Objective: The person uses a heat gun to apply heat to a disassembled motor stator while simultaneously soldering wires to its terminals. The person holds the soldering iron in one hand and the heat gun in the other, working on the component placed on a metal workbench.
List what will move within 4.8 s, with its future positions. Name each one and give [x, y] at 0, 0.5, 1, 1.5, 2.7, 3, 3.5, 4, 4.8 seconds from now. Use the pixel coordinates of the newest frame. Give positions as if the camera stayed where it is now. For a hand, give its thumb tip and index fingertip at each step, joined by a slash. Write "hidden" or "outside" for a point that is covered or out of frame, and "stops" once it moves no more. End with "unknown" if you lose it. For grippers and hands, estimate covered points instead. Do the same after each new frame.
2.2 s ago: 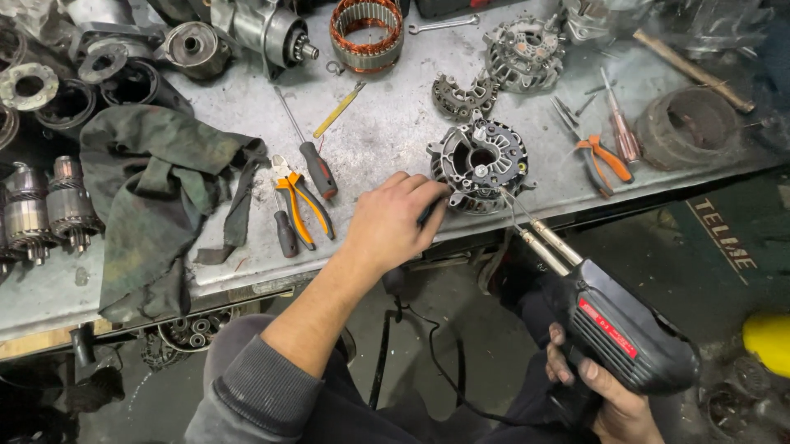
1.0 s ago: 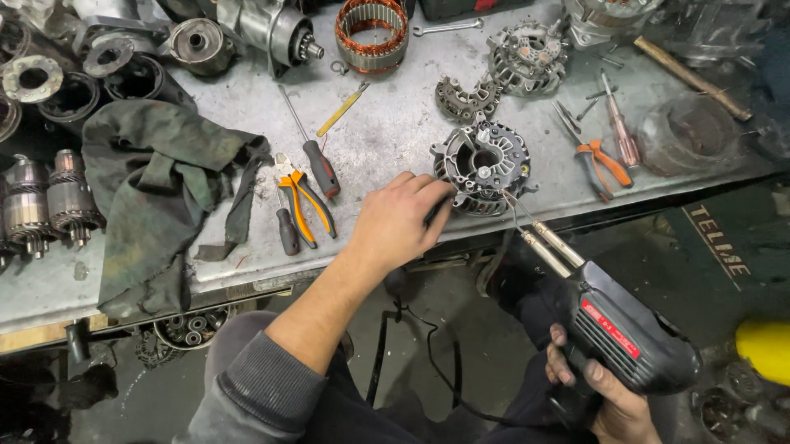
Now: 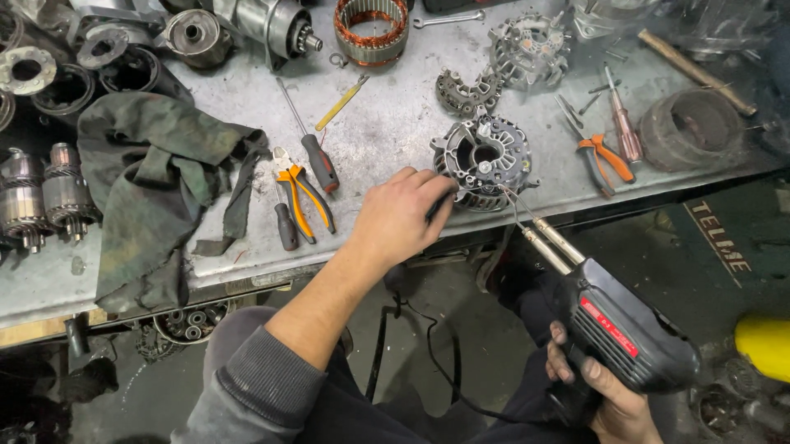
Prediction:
right hand: [588, 364]/[581, 304] [590, 361]/[582, 303] [593, 359]/[583, 303] [593, 361]/[581, 303] [599, 359]/[577, 305] [599, 358]/[576, 306] [600, 360]/[578, 304] stops

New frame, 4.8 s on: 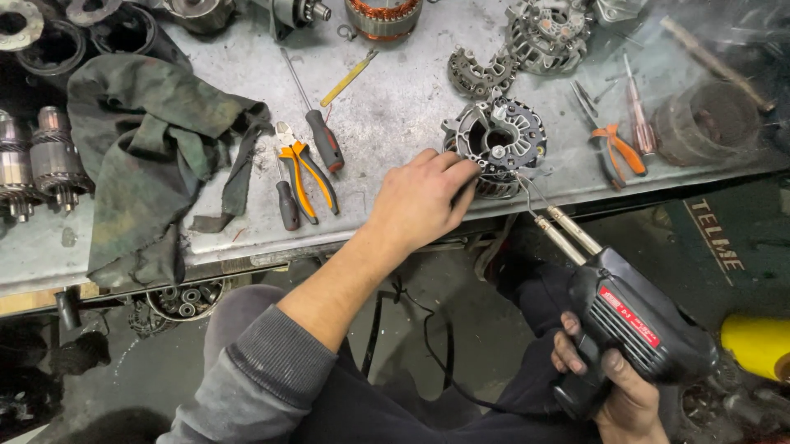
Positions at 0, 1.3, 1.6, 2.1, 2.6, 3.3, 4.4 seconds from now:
left hand: [471, 188]/[469, 175] [474, 187]/[474, 173] [475, 187]/[472, 174] [472, 186]/[472, 174] [476, 186]/[473, 174] [476, 185]/[474, 173] [442, 160]/[434, 149]
right hand: [615, 353]/[589, 298] [613, 354]/[588, 296] [616, 356]/[587, 298] [618, 356]/[589, 295] [621, 356]/[588, 296] [621, 356]/[593, 296] [632, 362]/[586, 295]

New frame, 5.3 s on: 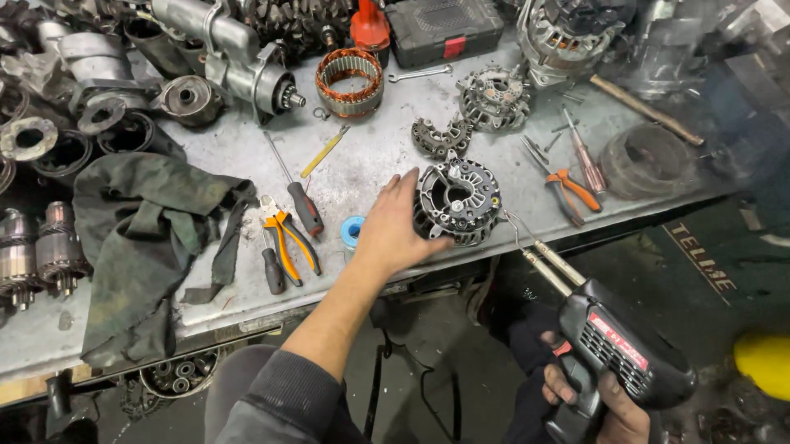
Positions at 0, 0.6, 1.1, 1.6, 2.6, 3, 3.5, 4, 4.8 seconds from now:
black soldering gun with red label: [617, 347] [619, 344] [624, 335] [628, 326] [610, 337] [604, 328] [598, 337] [587, 342] [566, 339]
blue spool of solder wire: [353, 231] [353, 231] [353, 231] [353, 231] [353, 231] [353, 231] [367, 221] [392, 242] [397, 238]
left hand: [448, 243]/[409, 168] [422, 232]/[421, 158] [429, 221]/[423, 158] [428, 237]/[423, 159] [440, 280]/[441, 254] [464, 292]/[459, 258] [373, 234]/[353, 213] [384, 211]/[396, 222] [407, 219]/[408, 214]
right hand: [616, 373]/[573, 322] [626, 386]/[566, 329] unknown

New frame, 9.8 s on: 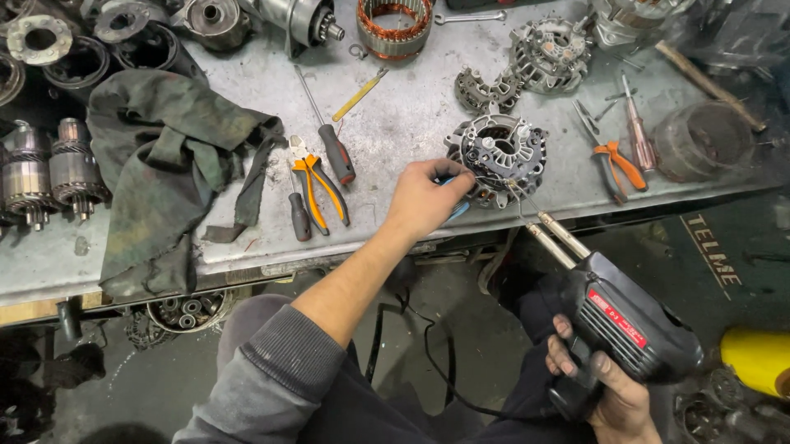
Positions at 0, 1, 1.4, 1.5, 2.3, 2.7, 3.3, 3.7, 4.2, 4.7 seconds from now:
black soldering gun with red label: [621, 322] [641, 332] [647, 331] [648, 330] [659, 321] [663, 328] [644, 329] [630, 327] [626, 325] [622, 321]
blue spool of solder wire: [454, 199] [401, 181] [380, 174] [374, 172] [374, 172] [410, 184] [457, 201] [453, 193] [455, 187] [457, 185]
left hand: [468, 178]/[467, 177] [400, 153]/[390, 152] [420, 179]/[404, 138] [461, 193]/[426, 114] [461, 207]/[462, 112] [386, 173]/[388, 162] [459, 175]/[459, 180] [461, 176]/[457, 172] [465, 173]/[453, 165] [468, 172]/[455, 165]
right hand: [602, 356]/[581, 307] [626, 371]/[596, 301] [628, 368]/[603, 301] [629, 364]/[601, 299] [646, 359]/[601, 300] [652, 362]/[603, 305] [630, 365]/[597, 304] [613, 363]/[586, 302] [604, 357]/[584, 297] [601, 354]/[579, 299]

